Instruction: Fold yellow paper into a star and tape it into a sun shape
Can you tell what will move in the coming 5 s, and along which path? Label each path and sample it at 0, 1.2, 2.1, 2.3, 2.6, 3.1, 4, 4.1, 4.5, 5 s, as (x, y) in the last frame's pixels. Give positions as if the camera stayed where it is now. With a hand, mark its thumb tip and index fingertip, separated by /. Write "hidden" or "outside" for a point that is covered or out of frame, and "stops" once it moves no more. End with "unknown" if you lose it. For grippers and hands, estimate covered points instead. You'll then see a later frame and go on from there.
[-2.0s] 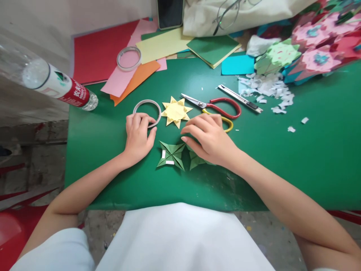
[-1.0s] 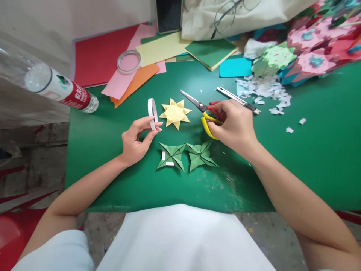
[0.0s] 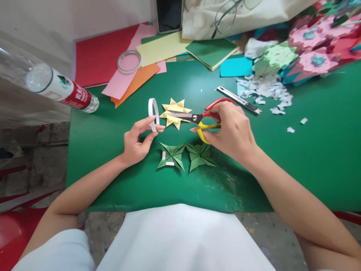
white double-sided tape roll: (154, 115) (163, 124) (165, 125) (165, 124) (148, 112) (142, 113) stops
scissors with red and yellow handles: (203, 120) (191, 136) (195, 132) (216, 112) (215, 111) (218, 108) (214, 110) stops
green origami star with white tape strips: (172, 156) (172, 156) (172, 156) (172, 156) (172, 156) (172, 156) (176, 161) (176, 161) (173, 171) (173, 172)
small white tape piece: hidden hidden hidden hidden (159, 120) (156, 116) (174, 134) (175, 134) (178, 140) (181, 141)
left hand: (157, 134)/(155, 117) (158, 140)/(167, 144) (163, 143)/(168, 148) (163, 143)/(169, 145) (152, 128)/(161, 126) (153, 128)/(158, 121) (171, 152)/(176, 142) (171, 153)/(177, 142) (174, 160)/(180, 147) (174, 161)/(181, 150)
right hand: (193, 128)/(203, 114) (182, 140)/(195, 129) (192, 131)/(204, 129) (203, 116)/(221, 110) (209, 115)/(221, 106) (214, 115)/(222, 106) (189, 139)/(187, 134) (184, 145)/(182, 143) (186, 144)/(183, 147) (186, 142)/(181, 147)

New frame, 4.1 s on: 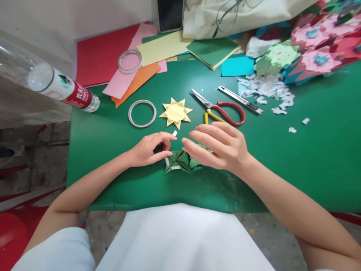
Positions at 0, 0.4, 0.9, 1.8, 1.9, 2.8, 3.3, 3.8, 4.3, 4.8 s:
green origami star with white tape strips: (177, 160) (173, 171) (173, 172) (176, 150) (176, 143) (182, 142) (182, 142) (181, 140) stops
small white tape piece: (175, 133) (179, 139) (181, 141) (201, 105) (199, 106) (194, 113) (191, 129) (174, 145) (172, 143) (171, 142)
left hand: (171, 153)/(177, 142) (174, 160)/(181, 147) (174, 161)/(181, 150) (171, 141)/(171, 139) (170, 137)/(167, 135) (172, 147)/(176, 141) (173, 148)/(177, 138) (175, 152)/(175, 139) (174, 150)/(171, 138) (173, 147)/(169, 136)
right hand: (185, 145)/(182, 143) (186, 143)/(183, 146) (187, 142)/(181, 146) (193, 133)/(198, 108) (187, 141)/(194, 109) (193, 131)/(193, 115) (193, 128)/(195, 129) (179, 142)/(176, 146) (179, 145)/(173, 145) (179, 148)/(172, 143)

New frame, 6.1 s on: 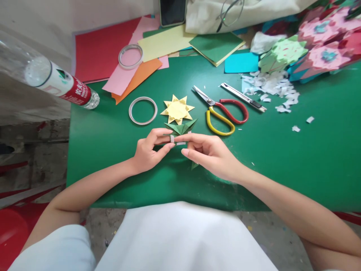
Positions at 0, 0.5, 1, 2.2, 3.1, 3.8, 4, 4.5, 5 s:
white double-sided tape roll: (143, 111) (143, 111) (143, 111) (143, 111) (143, 111) (143, 111) (143, 111) (143, 115) (153, 110)
green origami star with white tape strips: (181, 135) (181, 135) (180, 136) (178, 138) (177, 143) (176, 151) stops
small white tape piece: (172, 139) (172, 139) (169, 139) (169, 139) (168, 144) (169, 153) stops
left hand: (174, 146)/(171, 133) (172, 143)/(170, 134) (168, 139)/(163, 137) (171, 139)/(167, 124) (172, 142)/(161, 133) (154, 137)/(154, 133) (151, 126)/(150, 120) (151, 125)/(157, 120) (155, 128)/(151, 116)
right hand: (181, 149)/(173, 144) (181, 149)/(172, 143) (178, 158)/(167, 142) (186, 137)/(193, 145) (184, 143)/(191, 151) (184, 147)/(188, 153) (186, 149)/(191, 152) (218, 120)/(220, 108) (222, 122)/(223, 108)

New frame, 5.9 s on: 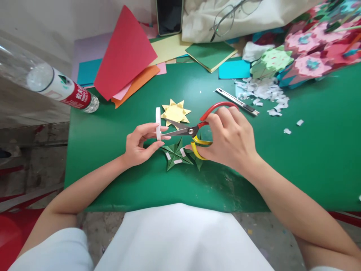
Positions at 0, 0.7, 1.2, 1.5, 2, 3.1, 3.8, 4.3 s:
white double-sided tape roll: (158, 123) (165, 125) (165, 125) (165, 124) (156, 117) (148, 118) stops
scissors with red and yellow handles: (199, 133) (192, 136) (193, 136) (193, 136) (197, 131) (216, 112) stops
small white tape piece: hidden hidden hidden hidden (164, 128) (160, 121) (178, 149) (184, 149)
left hand: (162, 143)/(160, 125) (161, 143)/(167, 145) (161, 142)/(165, 146) (159, 140)/(163, 145) (156, 135)/(162, 136) (157, 132)/(162, 127) (165, 159)/(179, 161) (166, 159)/(181, 161)
right hand: (189, 141)/(201, 123) (188, 138)/(197, 128) (189, 140)/(200, 133) (188, 139)/(201, 133) (194, 132)/(205, 129) (213, 118)/(220, 109) (184, 151)/(181, 153) (188, 153)/(184, 158)

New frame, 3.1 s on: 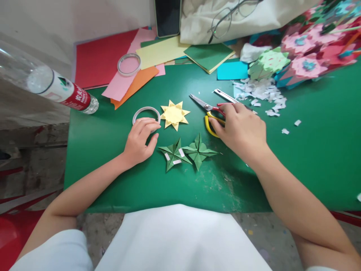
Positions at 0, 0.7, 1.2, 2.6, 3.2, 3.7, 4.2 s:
green origami star with white tape strips: (174, 154) (174, 154) (174, 154) (174, 150) (172, 147) (179, 145) (179, 148)
small white tape piece: (159, 122) (177, 150) (182, 149) (177, 151) (187, 140) (182, 138) (173, 148)
left hand: (156, 133)/(161, 128) (164, 160)/(177, 161) (165, 160)/(179, 162) (167, 150)/(167, 144) (163, 143)/(164, 144) (171, 150)/(174, 139) (172, 153)/(176, 141)
right hand: (212, 118)/(218, 110) (182, 151)/(179, 153) (187, 154)/(183, 158) (180, 154)/(179, 154) (190, 139)/(189, 141) (187, 137)/(187, 140) (177, 144)/(174, 147)

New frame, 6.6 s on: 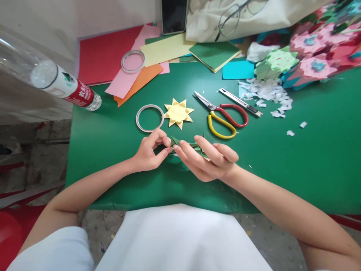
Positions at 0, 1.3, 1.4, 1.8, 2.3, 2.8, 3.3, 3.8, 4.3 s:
green origami star with white tape strips: (178, 146) (177, 157) stops
left hand: (173, 148)/(165, 145) (174, 151)/(169, 145) (174, 150)/(170, 145) (176, 151)/(173, 147) stops
right hand: (178, 153)/(173, 156) (189, 64)/(191, 48) (186, 36)/(191, 18) (172, 31)/(188, 10) (174, 28)/(183, 20) (174, 28)/(182, 21) (180, 30)/(183, 14) (212, 11)/(218, 0) (195, 13)/outside

